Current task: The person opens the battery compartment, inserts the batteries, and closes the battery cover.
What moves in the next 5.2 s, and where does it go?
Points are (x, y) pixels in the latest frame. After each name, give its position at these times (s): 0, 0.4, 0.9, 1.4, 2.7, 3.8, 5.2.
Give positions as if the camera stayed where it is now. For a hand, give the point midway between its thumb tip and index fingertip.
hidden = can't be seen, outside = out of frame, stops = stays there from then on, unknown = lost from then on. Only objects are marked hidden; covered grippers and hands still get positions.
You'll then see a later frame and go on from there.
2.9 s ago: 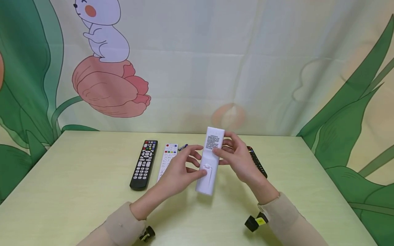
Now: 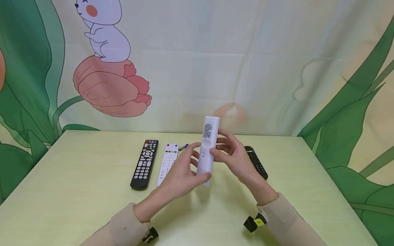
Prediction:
left hand: (201, 154) (202, 154) (203, 155) (201, 159) (200, 165) (200, 169) unknown
right hand: (207, 138) (206, 138) (207, 137) (208, 138) (210, 153) (213, 156) (237, 148)

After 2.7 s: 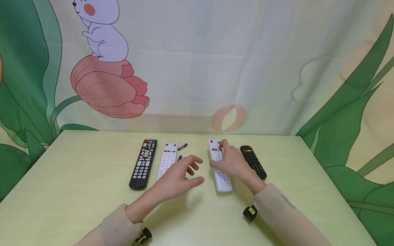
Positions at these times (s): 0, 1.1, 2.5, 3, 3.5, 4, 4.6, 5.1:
small black remote control: (254, 162) (254, 162) (254, 163) (253, 164) (249, 162) (245, 157) (243, 152) (238, 151)
right hand: (209, 152) (212, 155) (236, 147) (239, 151) (234, 148) (229, 140) (230, 133) (225, 132)

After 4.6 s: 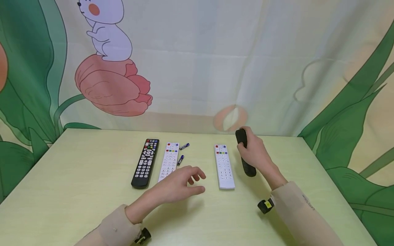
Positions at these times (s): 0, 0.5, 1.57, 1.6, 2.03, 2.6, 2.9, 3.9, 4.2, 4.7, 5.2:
small black remote control: (245, 152) (240, 150) (223, 156) (222, 157) (217, 160) (213, 162) (212, 163) (211, 164) (212, 164) (212, 165) (217, 159)
black battery cover: hidden hidden (220, 171) (219, 172) (213, 176) (209, 177) (208, 180) (207, 181) (208, 182) (208, 182) (212, 175)
left hand: (200, 177) (200, 177) (200, 172) (201, 171) (203, 167) (204, 168) (205, 168) (205, 167) (206, 167) stops
right hand: (231, 133) (227, 132) (217, 137) (216, 137) (212, 138) (209, 140) (208, 141) (207, 142) (207, 142) (207, 142) (211, 139)

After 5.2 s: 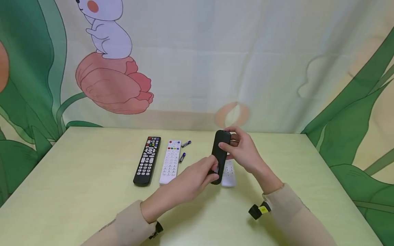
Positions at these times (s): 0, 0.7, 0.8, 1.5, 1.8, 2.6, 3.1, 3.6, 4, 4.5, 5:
black battery cover: (214, 173) (210, 168) (210, 170) (203, 180) (198, 186) (191, 194) stops
left hand: (209, 168) (208, 162) (207, 164) (202, 171) (198, 176) (192, 181) (192, 182) (189, 162) (186, 153) (183, 148) (185, 151)

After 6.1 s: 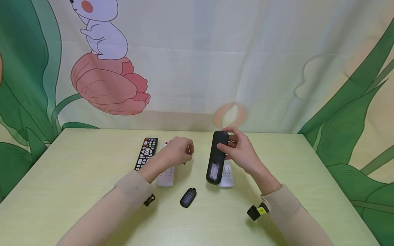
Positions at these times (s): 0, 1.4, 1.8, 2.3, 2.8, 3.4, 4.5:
blue and black battery: (187, 159) (202, 166) (208, 169) (209, 171) (209, 169) (209, 170) (206, 168)
left hand: (188, 152) (200, 158) (204, 160) (206, 161) (205, 161) (204, 152) (202, 152)

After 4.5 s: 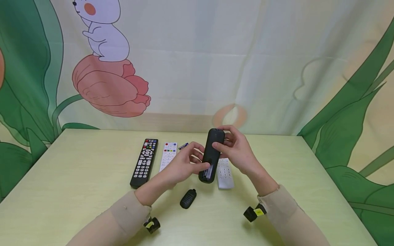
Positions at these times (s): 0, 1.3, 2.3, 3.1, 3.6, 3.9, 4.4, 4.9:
blue and black battery: (183, 146) (183, 146) hidden hidden hidden hidden hidden (192, 147)
left hand: (202, 155) (202, 154) (190, 135) (185, 139) (184, 141) (184, 141) (185, 142) (187, 146)

